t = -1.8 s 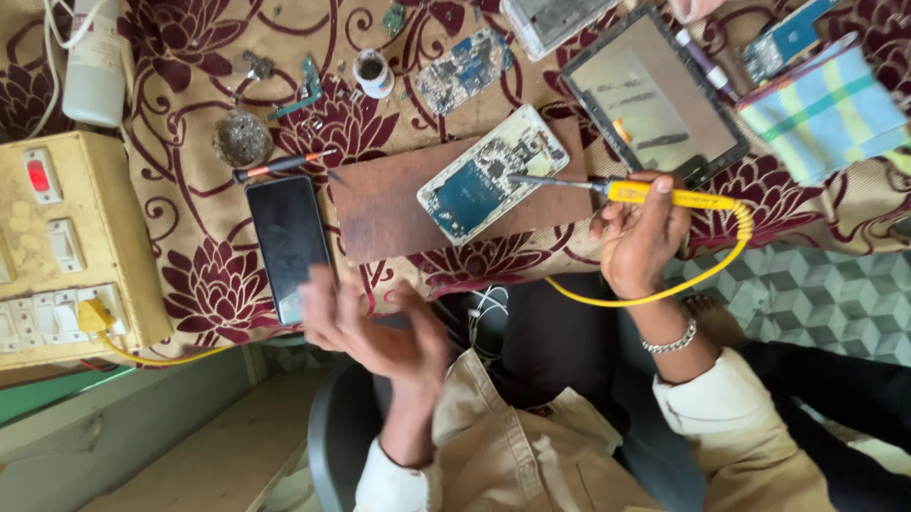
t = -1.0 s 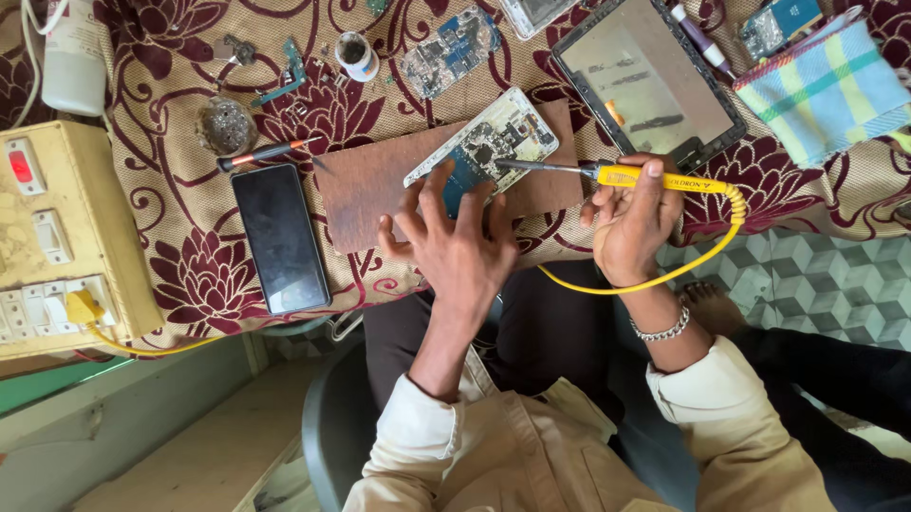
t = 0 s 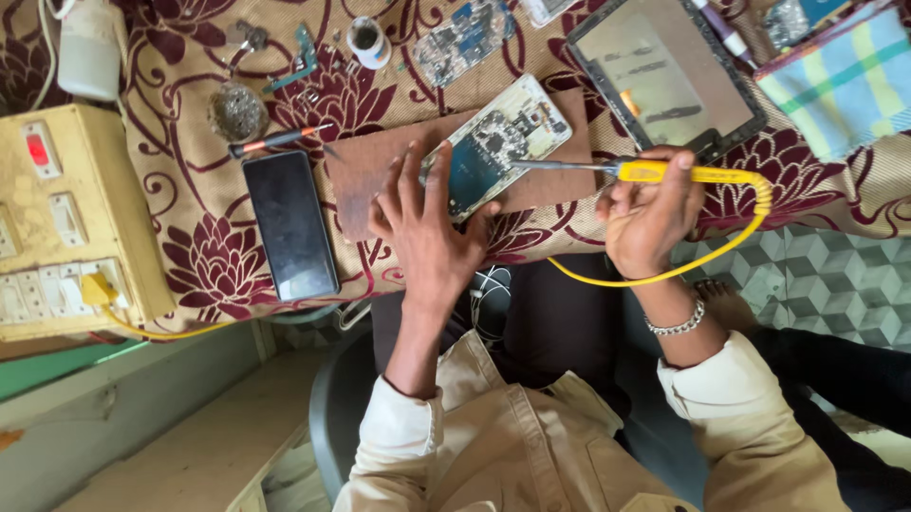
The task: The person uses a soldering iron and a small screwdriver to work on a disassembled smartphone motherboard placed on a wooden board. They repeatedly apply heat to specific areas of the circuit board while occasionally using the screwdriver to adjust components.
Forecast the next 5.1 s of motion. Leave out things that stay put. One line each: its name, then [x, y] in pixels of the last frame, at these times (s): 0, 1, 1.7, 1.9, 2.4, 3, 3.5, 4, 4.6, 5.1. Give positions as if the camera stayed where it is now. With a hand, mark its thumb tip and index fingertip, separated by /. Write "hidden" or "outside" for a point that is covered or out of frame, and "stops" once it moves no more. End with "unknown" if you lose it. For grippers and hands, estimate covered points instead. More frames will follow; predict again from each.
yellow soldering iron: [632, 171] [630, 175] [634, 174] [634, 176] [628, 159] [637, 175] [624, 178] [618, 178] [606, 182] [623, 177]
opened white smartphone with exposed motherboard: [495, 148] [494, 149] [493, 150] [493, 150] [492, 169] [488, 157] [488, 167] [493, 175] stops
left hand: [497, 201]/[440, 148] [489, 209]/[458, 156] [469, 194]/[455, 150] [465, 190]/[456, 152] [470, 199]/[461, 149] [462, 188]/[457, 154] [467, 206]/[461, 157] [460, 194]/[466, 160] [457, 203]/[468, 161] [462, 195]/[465, 155]
right hand: [695, 157]/[651, 157] [684, 152]/[650, 164] [698, 151]/[656, 159] [697, 152]/[656, 166] [693, 149]/[650, 148] [697, 154]/[659, 164] [678, 152]/[644, 168] [671, 150]/[637, 166] [657, 159]/[622, 169] [684, 155]/[642, 168]

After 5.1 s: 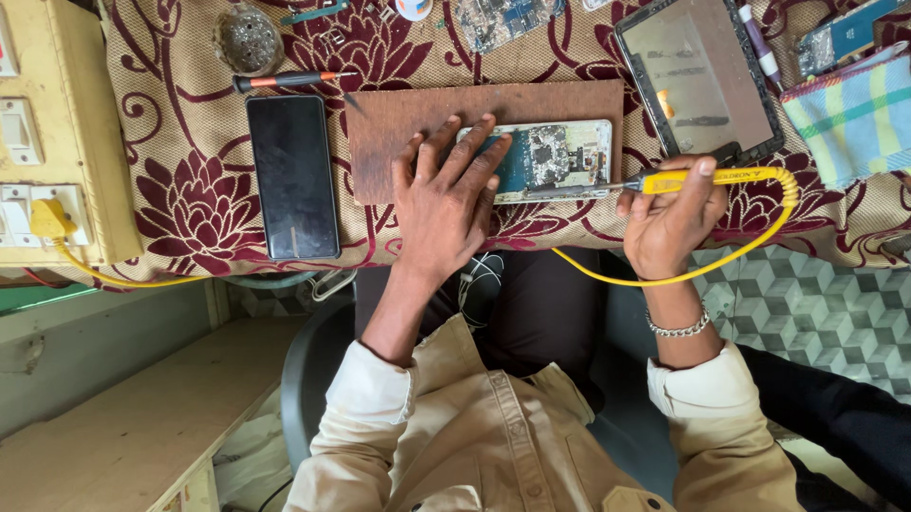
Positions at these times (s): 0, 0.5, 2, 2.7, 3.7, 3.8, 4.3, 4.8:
left hand: [494, 177]/[505, 135] [492, 181]/[504, 134] [488, 180]/[497, 124] [489, 173]/[498, 121] stops
right hand: [716, 167]/[668, 175] [707, 169]/[665, 167] [718, 159]/[675, 172] [687, 166]/[654, 178] [682, 167]/[647, 173] [685, 167]/[651, 171] [688, 170]/[651, 180] [714, 164]/[669, 168]

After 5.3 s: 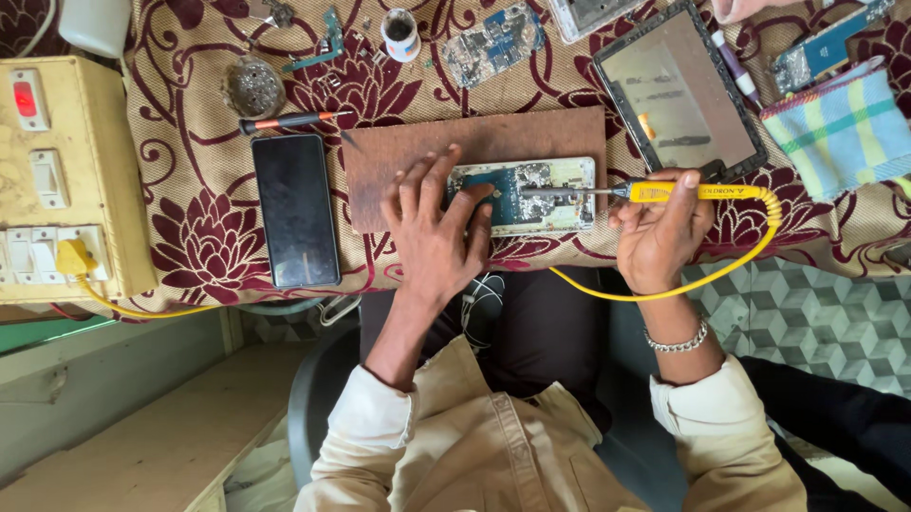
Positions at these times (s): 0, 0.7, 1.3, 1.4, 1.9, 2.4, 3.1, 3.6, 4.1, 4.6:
yellow soldering iron: [636, 192] [638, 185] [629, 191] [627, 191] [620, 198] [619, 199] [643, 190] [634, 196] [628, 201] [638, 205]
left hand: [487, 209]/[484, 190] [498, 196]/[490, 187] [489, 223]/[490, 205] [496, 226]/[489, 210] [493, 222]/[482, 206] [495, 230]/[491, 209] [517, 215]/[524, 180] [475, 229]/[487, 204] [475, 220]/[475, 194] [465, 226]/[473, 213]
right hand: [700, 177]/[657, 180] [704, 171]/[659, 172] [687, 179]/[648, 179] [685, 180]/[646, 180] [669, 186]/[636, 185] [668, 186]/[637, 188] [703, 178]/[660, 179] [698, 184]/[656, 182] [686, 188]/[652, 188] [707, 189]/[660, 192]

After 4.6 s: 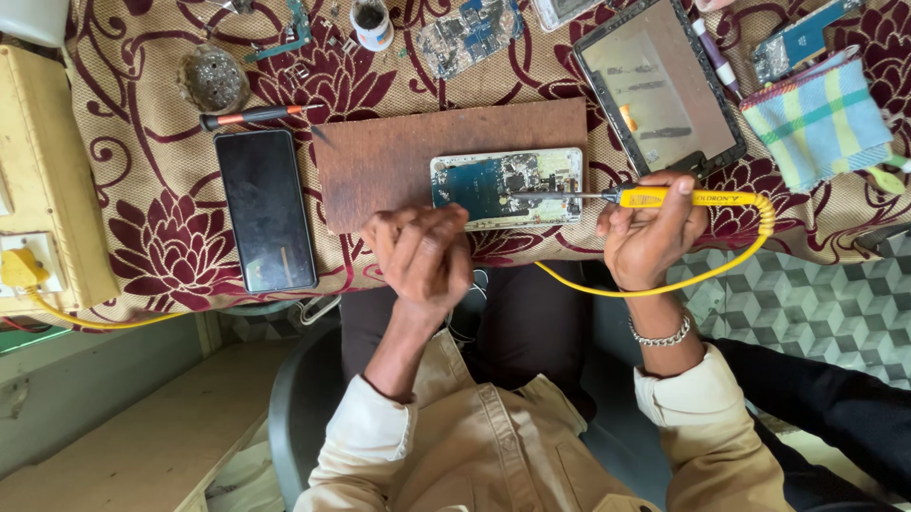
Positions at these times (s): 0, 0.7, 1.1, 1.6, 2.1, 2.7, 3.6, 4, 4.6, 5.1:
left hand: [451, 225]/[460, 212] [452, 204]/[441, 191] [474, 211]/[465, 197] [504, 227]/[492, 201] [513, 238]/[496, 198] [510, 237]/[494, 196] [518, 253]/[500, 196] [496, 224]/[472, 223] [490, 220]/[476, 212] [491, 221]/[478, 212]
right hand: [697, 182]/[649, 184] [683, 179]/[640, 181] [687, 176]/[646, 182] [686, 175]/[645, 184] [686, 179]/[645, 189] [693, 172]/[650, 174] [693, 173]/[650, 181] [694, 172]/[651, 181] [690, 174]/[655, 188] [681, 171]/[643, 185]

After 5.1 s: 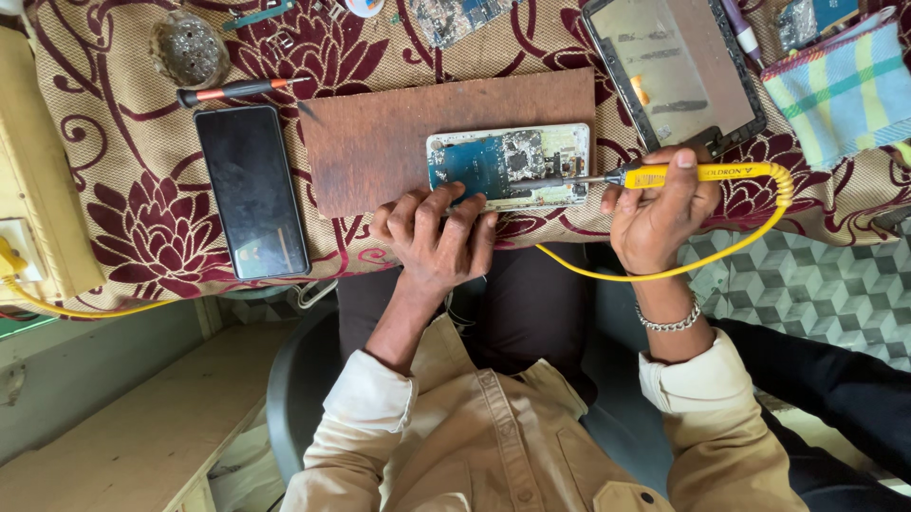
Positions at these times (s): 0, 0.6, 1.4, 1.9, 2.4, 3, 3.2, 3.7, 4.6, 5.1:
small orange and black screwdriver: [241, 90] [241, 90] [241, 90] [241, 90] [241, 90] [241, 90] [241, 90] [253, 104] [301, 73] [403, 151]
left hand: [491, 209]/[478, 199] [494, 207]/[479, 196] [494, 207]/[480, 191] [496, 208]/[482, 192] [497, 212]/[482, 194] [494, 219]/[479, 199] [420, 185]/[425, 170] [205, 108]/[212, 93] [224, 57]/[222, 40] [307, 171]/[342, 160]

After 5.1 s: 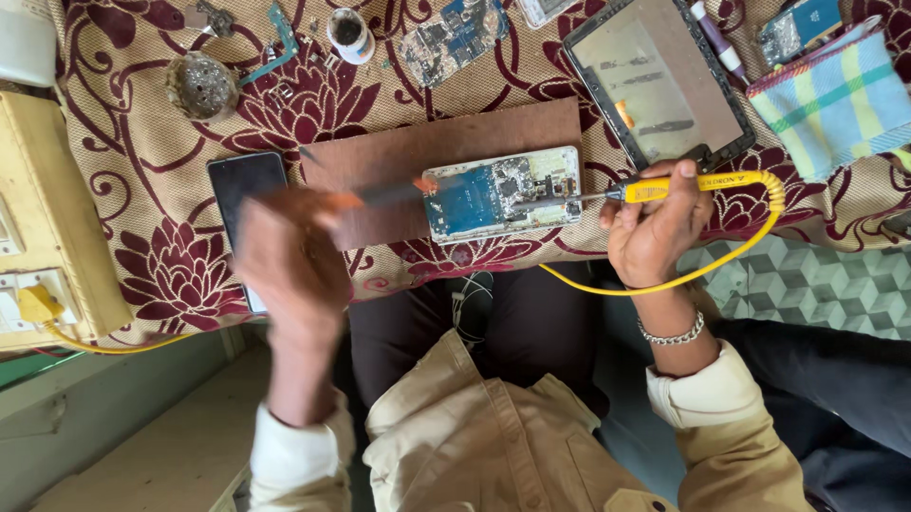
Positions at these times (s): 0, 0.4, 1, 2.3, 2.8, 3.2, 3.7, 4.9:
small orange and black screwdriver: [387, 193] [449, 237] [454, 234] [453, 231] [452, 231] [452, 231] [450, 234] [441, 231]
left hand: [301, 213]/[333, 201] [404, 245]/[402, 242] [413, 242]/[413, 238] [411, 238]/[409, 235] [410, 236]/[406, 233] [409, 238]/[405, 235] [404, 236]/[401, 234] [398, 234]/[393, 234]

